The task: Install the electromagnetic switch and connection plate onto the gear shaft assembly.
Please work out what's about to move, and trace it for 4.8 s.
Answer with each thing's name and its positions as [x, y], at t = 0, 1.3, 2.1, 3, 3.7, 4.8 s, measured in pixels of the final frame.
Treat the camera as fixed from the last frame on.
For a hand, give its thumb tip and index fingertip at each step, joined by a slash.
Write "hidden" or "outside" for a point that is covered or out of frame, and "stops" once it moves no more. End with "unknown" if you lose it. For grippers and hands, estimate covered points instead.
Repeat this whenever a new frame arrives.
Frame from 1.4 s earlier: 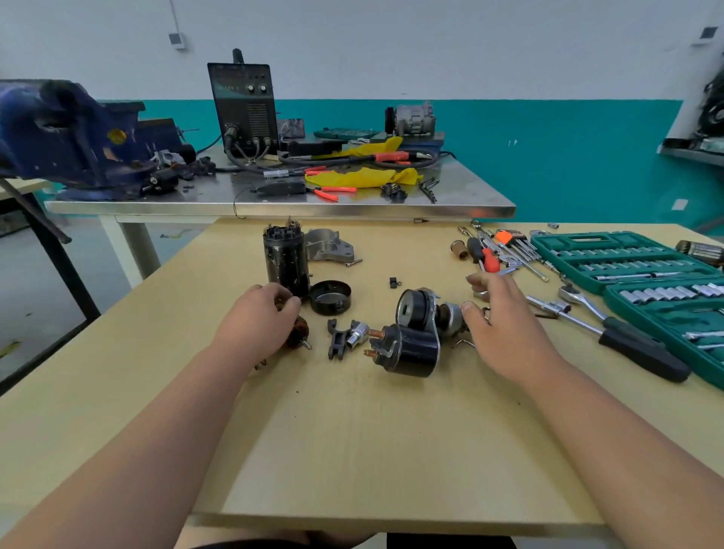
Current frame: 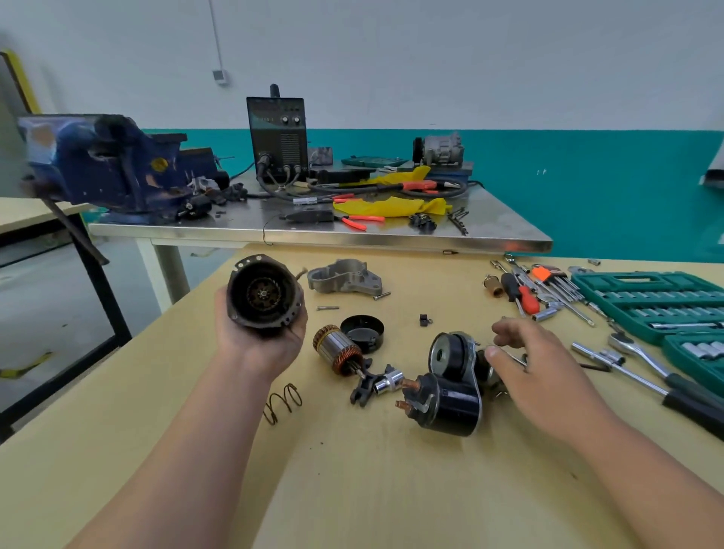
black cylindrical motor housing: [264, 294] [296, 316] [292, 311] stops
black fork lever: [364, 388] [364, 388] [364, 388] [364, 388] hidden [400, 301]
left hand: [252, 272]/[281, 270] [312, 313]/[266, 273] [442, 432]/[435, 361] [313, 371]/[309, 345] [376, 372]/[361, 364] [394, 282]/[382, 278]
right hand: [486, 345]/[488, 321] [530, 358]/[510, 333] [511, 380]/[503, 335] [505, 356]/[495, 323] [561, 313]/[551, 304] [503, 279]/[511, 280]

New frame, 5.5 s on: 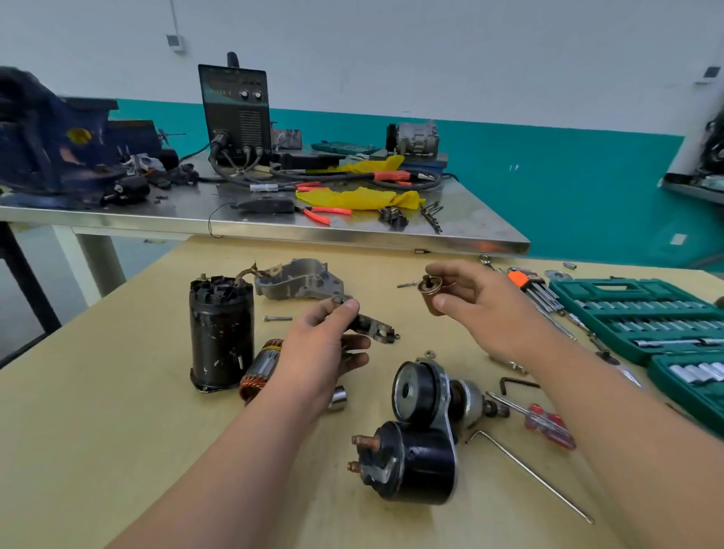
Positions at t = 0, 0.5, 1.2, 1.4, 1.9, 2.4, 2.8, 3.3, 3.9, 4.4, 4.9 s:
coil spring: hidden hidden hidden hidden hidden [341, 378] [367, 364] [371, 349] [365, 353] [359, 353] hidden
black fork lever: [369, 326] [381, 317] [371, 320] [369, 322] [372, 326] [371, 329] [398, 323] [391, 310] [387, 289] [363, 312] [365, 306]
copper solenoid plunger: [433, 293] [445, 325] [429, 312] [421, 318] [420, 311] [433, 313] [446, 302] [443, 313] [454, 331] [442, 305] [427, 316]
left hand: [355, 300]/[356, 308] [360, 300]/[362, 313] [347, 301]/[346, 307] [346, 304]/[340, 314] [352, 308]/[354, 321] [362, 321]/[368, 335] [388, 313]/[400, 322] [396, 301]/[407, 307] [387, 320]/[376, 281] [383, 305]/[370, 298] [370, 296]/[367, 280]
right hand: [431, 298]/[422, 272] [448, 315]/[417, 301] [419, 322]/[396, 287] [407, 325]/[391, 305] [422, 305]/[399, 285] [407, 315]/[389, 300] [410, 290]/[400, 312] [407, 324]/[397, 299] [422, 286]/[411, 313] [425, 320]/[415, 292] [410, 333]/[395, 299]

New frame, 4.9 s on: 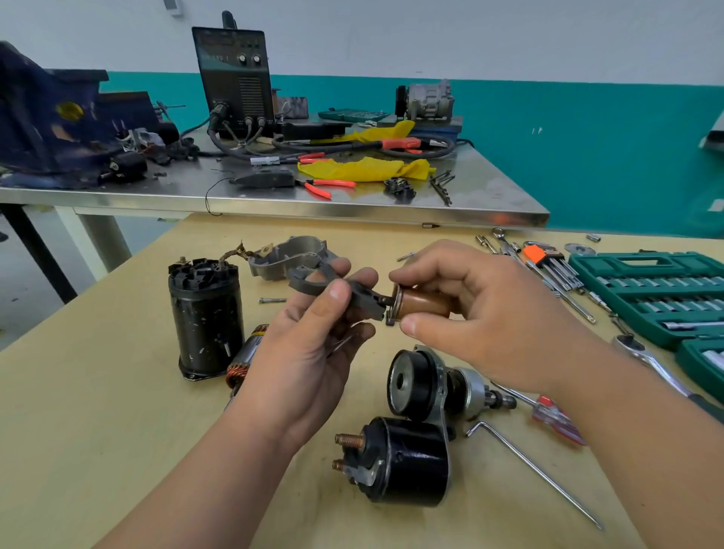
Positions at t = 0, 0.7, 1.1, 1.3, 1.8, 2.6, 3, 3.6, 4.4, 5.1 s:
coil spring: hidden hidden [355, 356] [360, 355] hidden hidden [391, 363] [391, 363] [403, 363] [417, 363]
black fork lever: [348, 293] [343, 292] [342, 286] [331, 279] [480, 199] [500, 296] [487, 260] [425, 283] [336, 322] [443, 275]
copper solenoid plunger: [421, 303] [413, 301] [426, 304] [426, 310] [532, 238] [526, 299] [524, 326] hidden hidden [440, 347]
solenoid, plate and gear shaft assembly: [414, 431] [414, 431] [414, 431] [414, 431] [414, 431] [409, 426] [398, 420] [306, 438] [288, 413] [296, 421]
left hand: [354, 283]/[353, 263] [346, 287]/[363, 281] [349, 280]/[368, 276] [348, 273]/[363, 265] [368, 305]/[352, 275] [491, 407]/[440, 370] [410, 314]/[368, 282] [315, 333]/[276, 292] [271, 311]/[255, 309] [294, 311]/[250, 300]
right hand: [398, 325]/[381, 286] [388, 318]/[380, 276] [370, 304]/[369, 236] [385, 287]/[369, 262] [532, 192]/[513, 187] [536, 293]/[518, 291] [506, 285]/[499, 261] [412, 289]/[412, 302] [314, 333]/[302, 352] [420, 290]/[414, 309]

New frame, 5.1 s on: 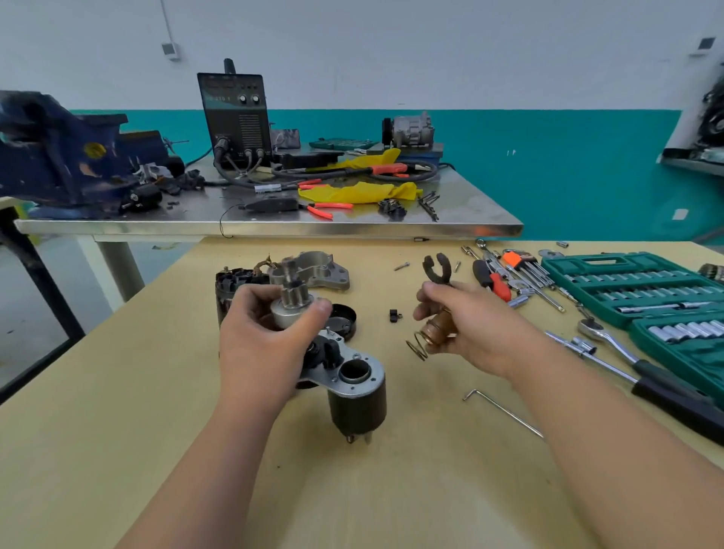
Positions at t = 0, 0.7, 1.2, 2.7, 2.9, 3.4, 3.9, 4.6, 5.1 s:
coil spring: [420, 344] hidden hidden [416, 378] [423, 374] [412, 372] [416, 380] [422, 383] [431, 368]
black fork lever: [437, 272] [354, 306] [369, 326] [392, 334] [403, 332] [399, 334] [401, 341] [392, 352] [403, 342]
copper solenoid plunger: [438, 328] [377, 361] [421, 371] [411, 369] [419, 358] [411, 360] [415, 371] [424, 378] [433, 364]
solenoid, plate and gear shaft assembly: [339, 371] [346, 380] [361, 394] [393, 394] [392, 398] [389, 402] [388, 406] [399, 414] [413, 398]
left hand: [325, 300]/[291, 293] [321, 289]/[297, 293] [306, 291]/[325, 319] [390, 335]/[366, 311] [389, 333]/[366, 312] [373, 316]/[356, 298] [383, 322]/[363, 297] [374, 318]/[367, 317] [371, 279]/[374, 311]
right hand: [419, 285]/[415, 299] [343, 323]/[341, 303] [381, 325]/[360, 321] [384, 269]/[372, 330] [416, 316]/[398, 332] [408, 362]/[398, 360] [414, 333]/[387, 307] [377, 428]/[396, 335] [386, 392]/[416, 343]

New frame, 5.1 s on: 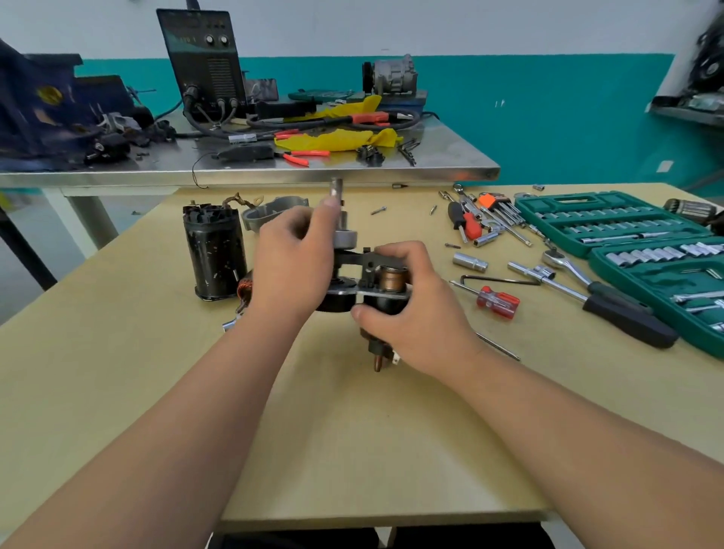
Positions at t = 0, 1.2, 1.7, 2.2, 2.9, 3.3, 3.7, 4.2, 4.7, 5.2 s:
black cylindrical motor housing: [215, 251] [215, 251] [215, 251] [215, 251] [215, 251] [215, 251] [215, 251] [215, 251] [215, 251] [138, 259]
copper-wound armature: [244, 290] [244, 290] [244, 290] [244, 290] [244, 290] [316, 279] [278, 272] stops
solenoid, plate and gear shaft assembly: [364, 294] [512, 219] [488, 226] [476, 234] [457, 246] [451, 247] [465, 243] [470, 236] [461, 239] [439, 256]
round black end cap: hidden [303, 266] [303, 266] [303, 266] [359, 272] [353, 271] [370, 272] [335, 273] stops
L-shaped silver hex key: [498, 346] [498, 346] [498, 346] [498, 346] [498, 346] [498, 346] [498, 346] [478, 337] [435, 342] [435, 342]
left hand: [329, 195]/[339, 234] [433, 238]/[435, 224] [387, 252]/[383, 250] [367, 260]/[373, 256] [357, 261]/[344, 237] [328, 275]/[327, 251] [370, 279]/[361, 272] [444, 311]/[432, 302] [311, 245]/[299, 213] [164, 241]/[102, 205]
right hand: [350, 307]/[376, 258] [517, 211]/[513, 209] [493, 221]/[499, 213] [482, 232]/[480, 220] [465, 245]/[458, 231] [459, 248]/[454, 232] [471, 241]/[467, 227] [476, 234]/[478, 222] [466, 235]/[471, 217] [448, 253]/[446, 232]

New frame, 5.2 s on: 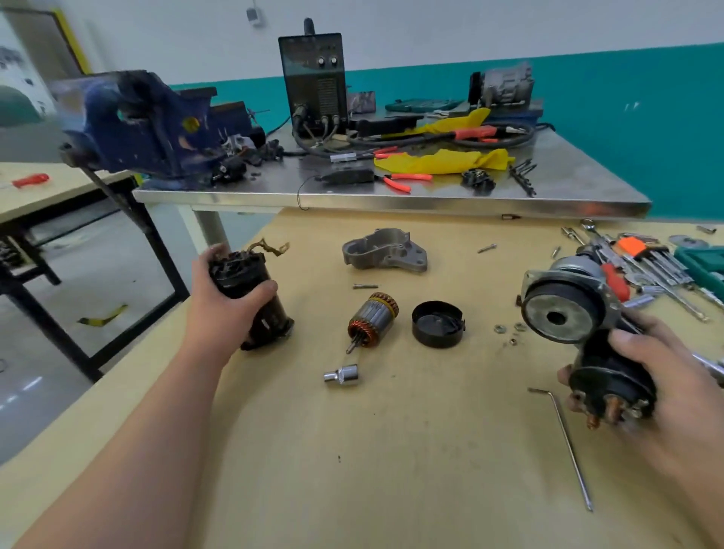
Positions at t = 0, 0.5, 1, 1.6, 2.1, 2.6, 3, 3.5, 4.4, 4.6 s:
black cylindrical motor housing: [251, 297] [294, 301] [300, 269] stops
copper-wound armature: [372, 320] [372, 320] [387, 308] [416, 226] [416, 226] [416, 226] [416, 226] [416, 226] hidden hidden
solenoid, plate and gear shaft assembly: [588, 340] [590, 343] [578, 346] [580, 341] [566, 332] [564, 333] [561, 336] [565, 332] [560, 316] [556, 319]
grey cast metal drive housing: [385, 251] [385, 251] [385, 251] [385, 251] [398, 225] [385, 244] [437, 276] [404, 184] [399, 278] [399, 278]
left hand: [275, 280]/[227, 243] [324, 298]/[279, 236] [396, 318]/[385, 281] [422, 269]/[408, 259] [385, 217]/[374, 233] [366, 238]/[359, 241] [416, 267]/[410, 265] [385, 169]/[374, 189] [388, 239]/[378, 248] [386, 237]/[379, 243]
right hand: [600, 337]/[603, 314] [604, 343]/[599, 316] [591, 347]/[591, 327] [584, 347]/[586, 317] [575, 348]/[572, 318] [558, 345]/[570, 316] [567, 351]/[571, 319] [570, 348]/[573, 314] [575, 343]/[556, 317] [575, 340]/[558, 307]

